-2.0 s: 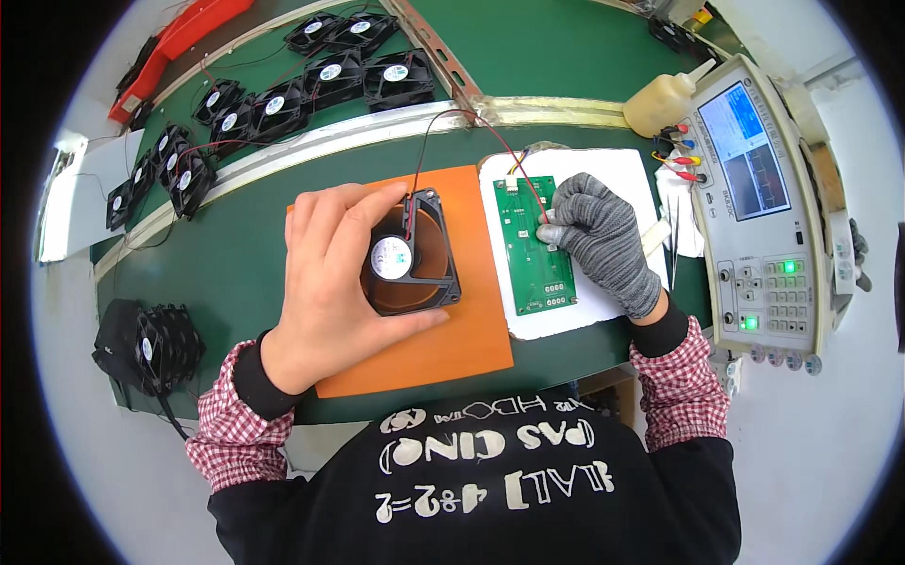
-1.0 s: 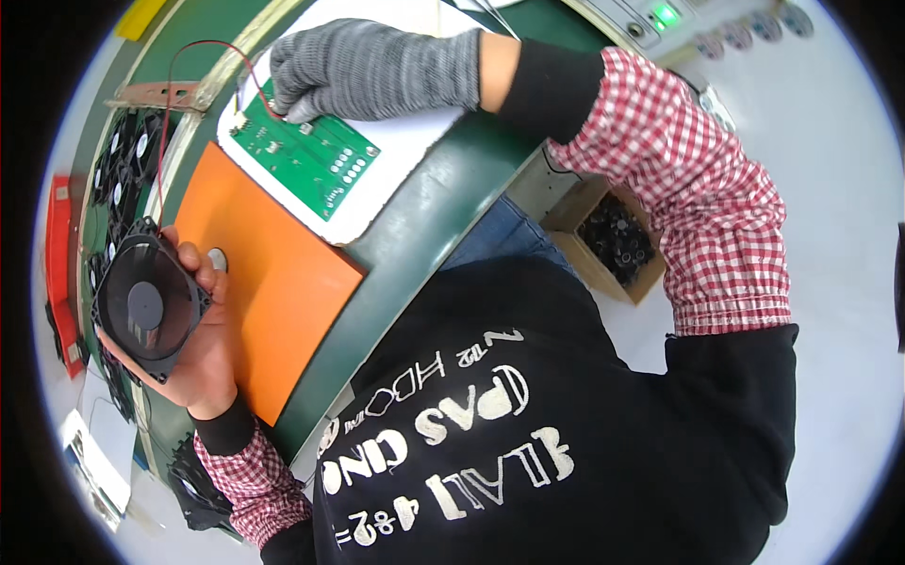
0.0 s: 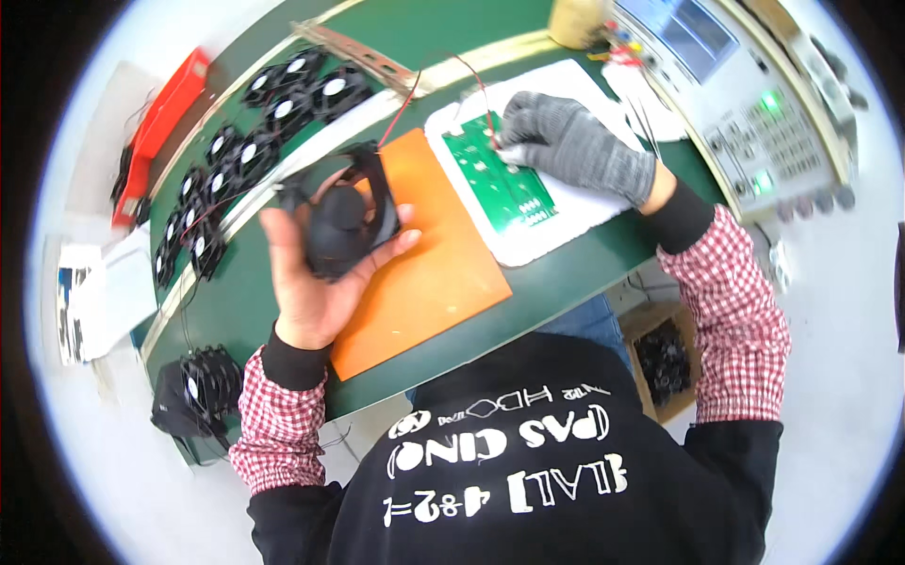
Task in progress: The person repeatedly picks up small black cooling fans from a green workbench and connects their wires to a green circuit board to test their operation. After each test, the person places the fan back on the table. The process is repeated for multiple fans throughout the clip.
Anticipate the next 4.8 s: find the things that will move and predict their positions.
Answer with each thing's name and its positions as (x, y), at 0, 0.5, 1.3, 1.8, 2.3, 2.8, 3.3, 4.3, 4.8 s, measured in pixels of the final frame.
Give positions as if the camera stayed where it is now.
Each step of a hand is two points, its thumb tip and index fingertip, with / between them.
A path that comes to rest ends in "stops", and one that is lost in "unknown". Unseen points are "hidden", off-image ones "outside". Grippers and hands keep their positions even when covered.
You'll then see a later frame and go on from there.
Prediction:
black cooling fan: (341, 215) (378, 223) (423, 156) (413, 234) (348, 239) (319, 218) (294, 255) (217, 334) (220, 333)
left hand: (279, 207)/(363, 167) (408, 268)/(341, 158) (420, 203)/(409, 82) (418, 284)/(387, 165) (269, 241)/(258, 190) (339, 247)/(302, 190) (310, 264)/(278, 231) (234, 352)/(194, 315) (237, 347)/(192, 321)
right hand: (509, 160)/(505, 144) (512, 172)/(512, 160) (510, 146)/(464, 92) (504, 164)/(473, 141) (514, 241)/(480, 222) (559, 78)/(546, 58) (508, 341)/(464, 319) (501, 304)/(467, 255) (500, 300)/(470, 259)

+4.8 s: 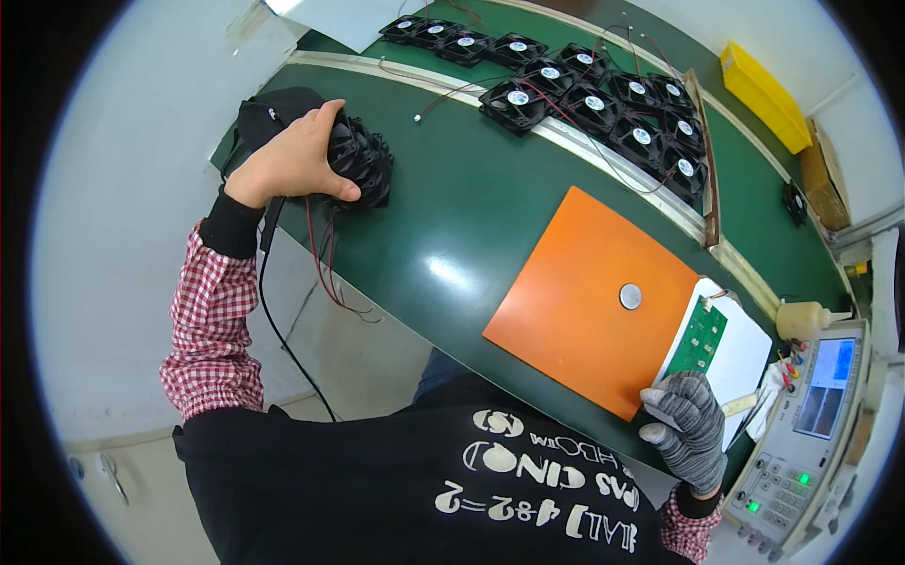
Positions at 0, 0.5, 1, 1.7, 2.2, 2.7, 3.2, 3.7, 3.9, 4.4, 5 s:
black cooling fan: (351, 150) (351, 165) (359, 150) hidden hidden hidden (412, 158) stops
black cooling fan: (515, 105) (515, 105) (515, 105) (530, 93) (683, 265) (752, 241) (640, 68) (685, 326) (679, 331) (758, 413) (792, 246)
left hand: (354, 185)/(341, 106) (318, 188)/(371, 134) (352, 187)/(360, 113) (517, 109)/(485, 76) (631, 275)/(641, 181) (658, 267)/(718, 195) (632, 100)/(631, 11) (621, 351)/(682, 274) (610, 361)/(684, 292) (699, 430)/(684, 376) (698, 197)/(707, 180)

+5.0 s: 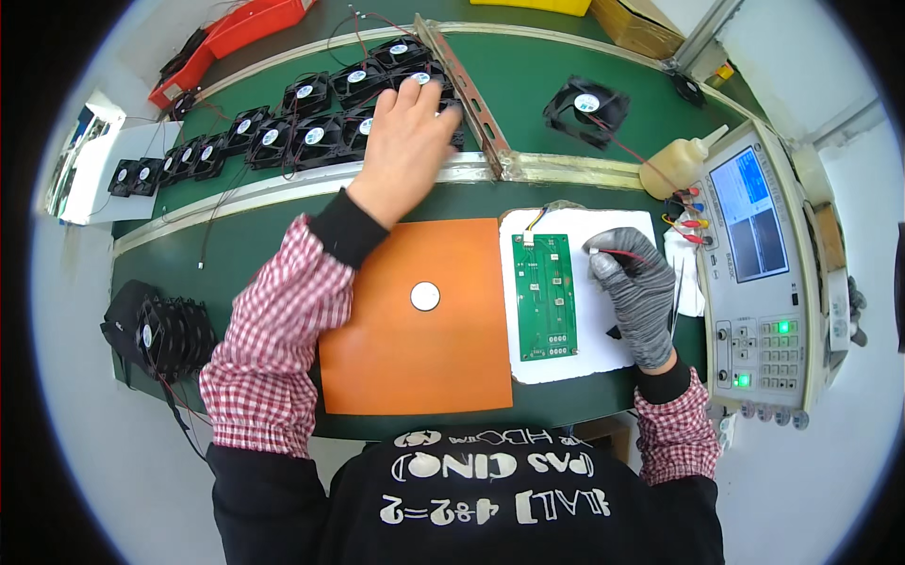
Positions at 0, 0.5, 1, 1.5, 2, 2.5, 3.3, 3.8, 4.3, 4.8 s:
black cooling fan: (587, 112) (682, 95) stops
black cooling fan: (436, 124) (268, 48) (448, 295) (461, 323) (570, 353) (613, 86) stops
black cooling fan: (365, 131) (365, 131) (365, 131) (365, 131) (365, 131) (492, 195) (439, 292) (441, 302) (418, 497) (353, 491)
left hand: (450, 144)/(446, 123) (332, 97)/(309, 85) (453, 322)/(446, 246) (453, 376)/(474, 285) (528, 347)/(538, 261) (454, 236)/(454, 232) (377, 306)/(385, 299) (442, 355)/(450, 260) (388, 486)/(364, 531) (354, 502)/(409, 471)
right hand: (588, 262)/(590, 247) (537, 443)/(533, 435) (564, 281)/(554, 250) (558, 283)/(554, 265) (563, 285)/(564, 274) (575, 284)/(593, 234) (570, 275)/(569, 263) (569, 288)/(561, 281) (560, 291)/(558, 279) (555, 296)/(556, 282)

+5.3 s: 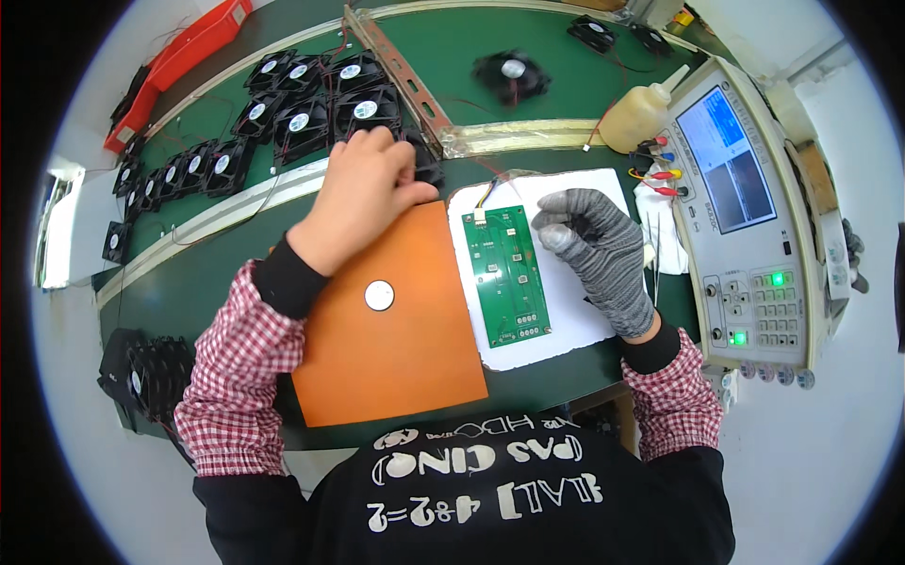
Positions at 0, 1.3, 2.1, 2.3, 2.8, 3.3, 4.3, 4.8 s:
black cooling fan: (511, 76) (546, 28) stops
black cooling fan: (410, 160) (394, 292) (300, 467) (532, 196) (606, 41) stops
black cooling fan: (368, 113) (368, 113) (368, 113) (368, 113) (492, 231) (299, 255) (310, 397) (508, 61)
black cooling fan: (303, 127) (303, 127) (303, 127) (303, 127) (303, 127) (303, 127) (303, 127) (331, 125)
left hand: (415, 189)/(397, 169) (415, 341)/(402, 232) (358, 411)/(317, 348) (458, 228)/(475, 119) (466, 308)/(468, 301) (285, 215)/(287, 216) (395, 454)/(398, 370) (443, 151)/(434, 65)
right hand: (542, 236)/(543, 214) (524, 261)/(531, 250) (518, 268)/(527, 251) (523, 261)/(530, 249) (505, 346)/(485, 268) (534, 274)/(523, 262) (524, 264)/(522, 253) (537, 247)/(532, 239)

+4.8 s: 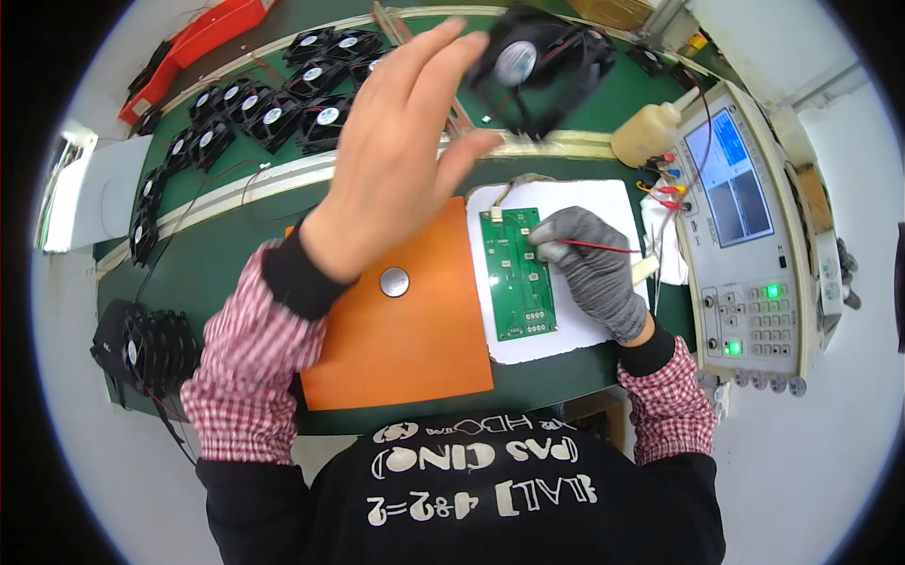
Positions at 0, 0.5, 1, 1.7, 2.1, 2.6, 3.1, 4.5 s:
black cooling fan: (539, 68) (596, 50) (596, 50) (596, 50) (596, 50) (596, 50) (596, 50) hidden
black cooling fan: (361, 115) (387, 115) (393, 188) (413, 275) (400, 333) (373, 343) (608, 48) (608, 48)
black cooling fan: (328, 123) (328, 123) (328, 123) (328, 123) (328, 123) (328, 123) (372, 114) (419, 279)
left hand: (467, 147)/(469, 65) (405, 127)/(397, 121) (391, 262)/(372, 230) (421, 327)/(422, 222) (410, 361)/(385, 284) (411, 338)/(396, 267) (379, 141)/(367, 135) (427, 314)/(428, 235)
right hand: (544, 247)/(540, 239) (514, 284)/(505, 246) (509, 423)/(491, 401) (536, 254)/(522, 237) (533, 256)/(522, 243) (531, 258)/(528, 247) (547, 244)/(551, 207) (529, 263)/(530, 245)

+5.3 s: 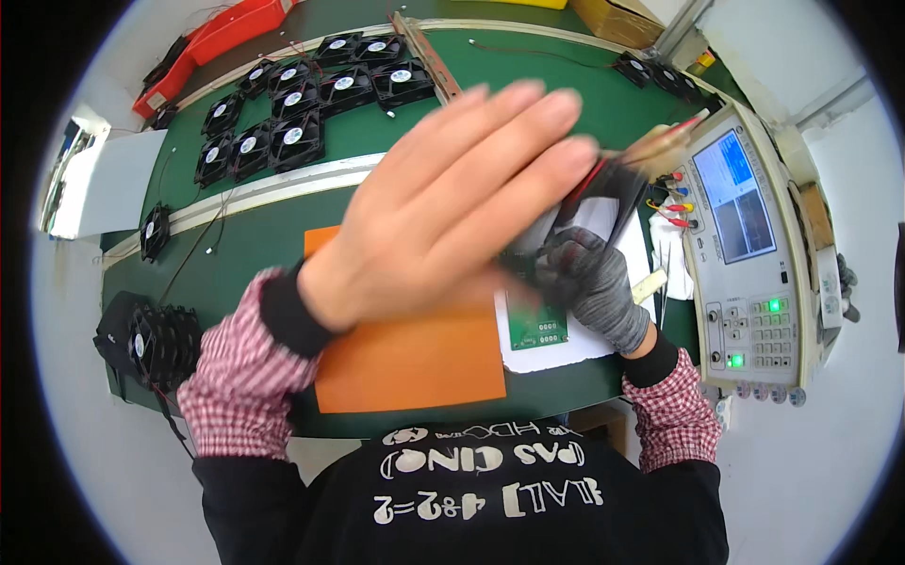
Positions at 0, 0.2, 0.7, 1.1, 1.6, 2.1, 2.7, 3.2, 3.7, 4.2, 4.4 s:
black cooling fan: (580, 226) (538, 85) (560, 39) (560, 39) (560, 39) (560, 39) (560, 39) (560, 39) hidden hidden hidden
black cooling fan: (403, 83) (394, 80) (524, 394) (380, 243) (426, 297) (325, 423) (557, 132) (564, 53) stops
black cooling fan: (346, 89) (346, 89) (346, 89) (346, 89) (346, 89) (346, 89) (346, 89) (520, 270) (394, 237) (431, 306) (415, 434)
left hand: (520, 270)/(531, 153) (445, 84)/(414, 40) (473, 437)/(519, 443) (363, 270)/(401, 252) (431, 342)/(434, 245) (377, 479)/(410, 395) (506, 187)/(529, 101) (435, 310)/(437, 304) (350, 279)/(358, 273) (435, 344)/(442, 253) (412, 463)/(419, 361)
right hand: (543, 273)/(547, 259) (546, 254)/(555, 234) (521, 327)/(496, 292) (548, 266)/(546, 253) (538, 276)/(540, 263) (532, 282)/(537, 265) (540, 271)/(545, 259) (536, 287)/(542, 226) (552, 262)/(547, 249) (534, 282)/(539, 266) (535, 281)/(550, 269)

